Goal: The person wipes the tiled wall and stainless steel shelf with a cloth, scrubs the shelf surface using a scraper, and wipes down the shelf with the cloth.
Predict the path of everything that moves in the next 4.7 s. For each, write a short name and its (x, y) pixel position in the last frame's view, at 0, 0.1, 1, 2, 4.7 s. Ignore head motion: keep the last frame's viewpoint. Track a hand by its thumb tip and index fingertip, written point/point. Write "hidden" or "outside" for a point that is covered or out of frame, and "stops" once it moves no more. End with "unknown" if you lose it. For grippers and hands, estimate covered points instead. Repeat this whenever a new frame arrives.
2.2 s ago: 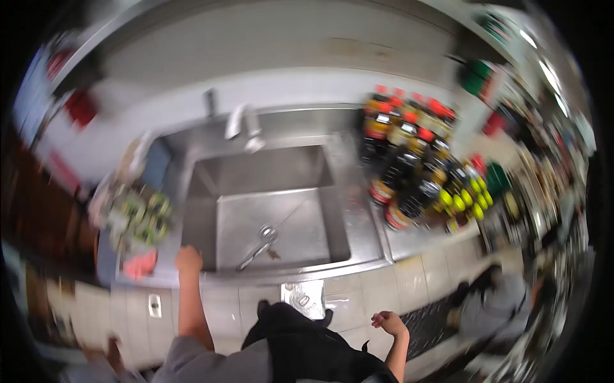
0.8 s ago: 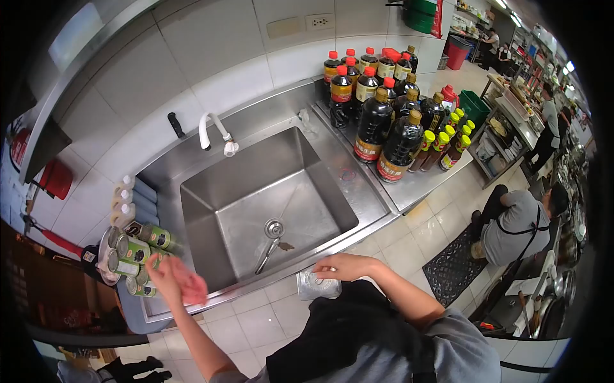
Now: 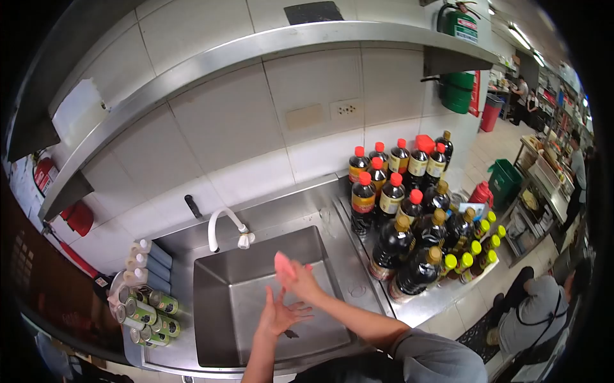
pink cloth: (285, 267) (276, 287) (276, 303) (279, 266) (349, 54)
left hand: (279, 288)/(294, 285) (271, 286)/(288, 282) (297, 313)/(295, 311) (279, 334)/(262, 323) (263, 324)/(250, 314)
right hand: (282, 276)/(288, 272) (271, 295)/(276, 284) (268, 312)/(275, 306) (286, 280)/(291, 273) (342, 67)/(334, 42)

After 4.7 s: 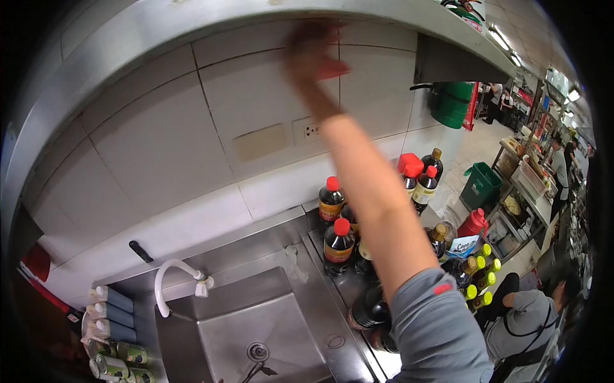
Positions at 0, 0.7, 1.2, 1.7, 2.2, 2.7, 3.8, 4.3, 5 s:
pink cloth: (322, 53) (261, 75) (275, 82) (126, 124) (229, 91) (214, 87) (396, 92) (348, 55) (206, 224)
left hand: outside/(222, 375) (239, 380)/(222, 367) outside outside/(201, 375) outside outside (227, 380)/(212, 364) (233, 379)/(219, 361) outside
right hand: (312, 71)/(302, 36) (272, 87)/(267, 70) (275, 81)/(272, 68) (139, 110)/(131, 94) (221, 107)/(217, 92) (215, 111)/(198, 96) (379, 90)/(385, 77) (328, 37)/(336, 23) (206, 227)/(198, 221)

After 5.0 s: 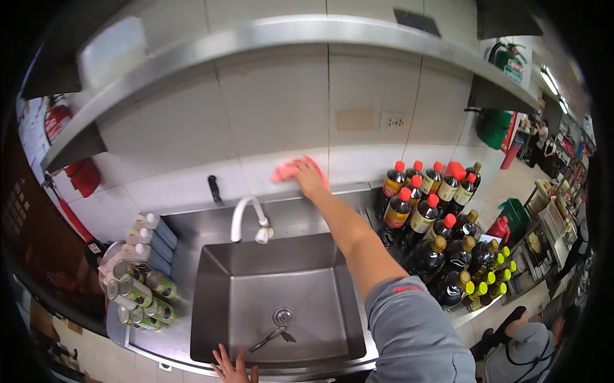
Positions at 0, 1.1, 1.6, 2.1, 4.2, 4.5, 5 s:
pink cloth: (297, 171) outside outside outside hidden (340, 84) (326, 84)
left hand: (255, 368)/(242, 351) outside (224, 379)/(215, 370) (224, 377)/(215, 369) unknown
right hand: (297, 173)/(291, 168) outside/(357, 375) outside outside unknown

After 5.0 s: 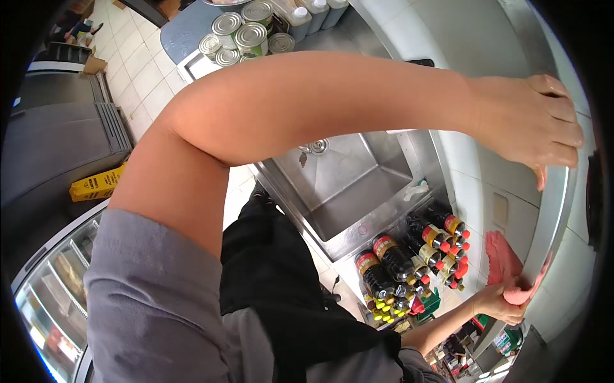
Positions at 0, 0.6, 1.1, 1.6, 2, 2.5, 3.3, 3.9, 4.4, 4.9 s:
pink cloth: (505, 266) (530, 293) (537, 358) (566, 271) hidden hidden hidden (575, 287) (555, 310) (554, 302)
left hand: (543, 185)/(558, 155) (554, 198)/(571, 170) (547, 218)/(572, 193) (540, 221)/(570, 188) (544, 225)/(572, 200) (537, 211)/(567, 180) (538, 212)/(569, 189) (532, 192)/(557, 171) (538, 206)/(559, 178) (518, 194)/(549, 159)
right hand: (519, 270)/(527, 293) (520, 282)/(534, 297) (555, 317)/(551, 307) (569, 268)/(571, 264) unknown

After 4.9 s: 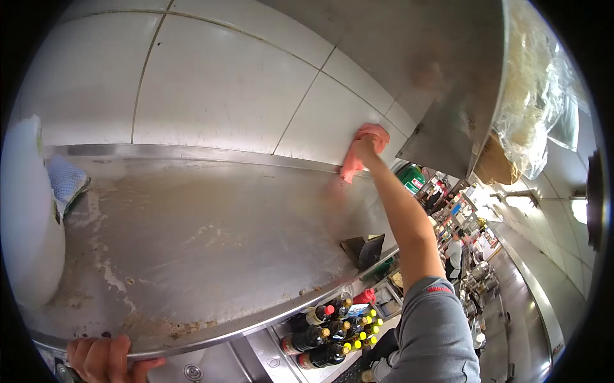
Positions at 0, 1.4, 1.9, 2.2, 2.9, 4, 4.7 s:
pink cloth: (365, 148) (344, 147) (309, 177) stops
blue scouring sponge: (65, 182) (65, 182) (65, 182) (75, 179) (322, 166) (359, 126) (377, 138)
left hand: (155, 363)/(112, 336) (163, 360)/(124, 338) (160, 369)/(122, 349) (162, 364)/(122, 344) (162, 358)/(119, 334) (162, 358)/(120, 338) (165, 358)/(124, 340)
right hand: (362, 129)/(362, 127) (348, 137)/(349, 131) (79, 187)/(52, 167) (83, 210)/(88, 170) (323, 137)/(322, 126) (366, 127)/(375, 123) (376, 132)/(380, 128)

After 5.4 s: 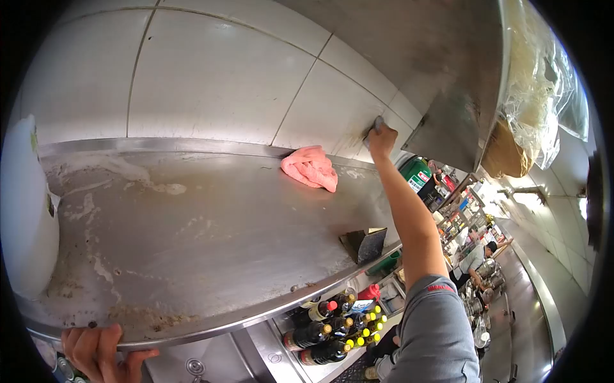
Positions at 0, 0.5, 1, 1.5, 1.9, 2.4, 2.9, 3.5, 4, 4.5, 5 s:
pink cloth: (310, 168) (310, 168) (310, 168) (310, 168) (310, 168) (310, 168) (310, 168) (310, 168) (310, 168) (338, 92) (84, 25)
blue scouring sponge: (374, 129) (385, 114) (368, 129) (373, 123) (369, 121) (381, 111) (384, 130) (284, 86) (372, 191) stops
left hand: (150, 351)/(105, 327) (155, 352)/(110, 328) (157, 353)/(113, 328) (158, 352)/(113, 330) (160, 353)/(116, 328) (158, 354)/(115, 326) (157, 354)/(114, 325) (156, 354)/(118, 333) (162, 358)/(123, 338) (158, 355)/(122, 334) (152, 356)/(116, 336)
right hand: (374, 130)/(378, 125) (375, 125)/(377, 121) (370, 132)/(369, 124) (373, 124)/(372, 120) (374, 124)/(375, 122) (384, 110)/(385, 111) (386, 118)/(384, 120) (283, 110)/(282, 94) (327, 167)/(323, 159) (345, 83)/(360, 98) unknown

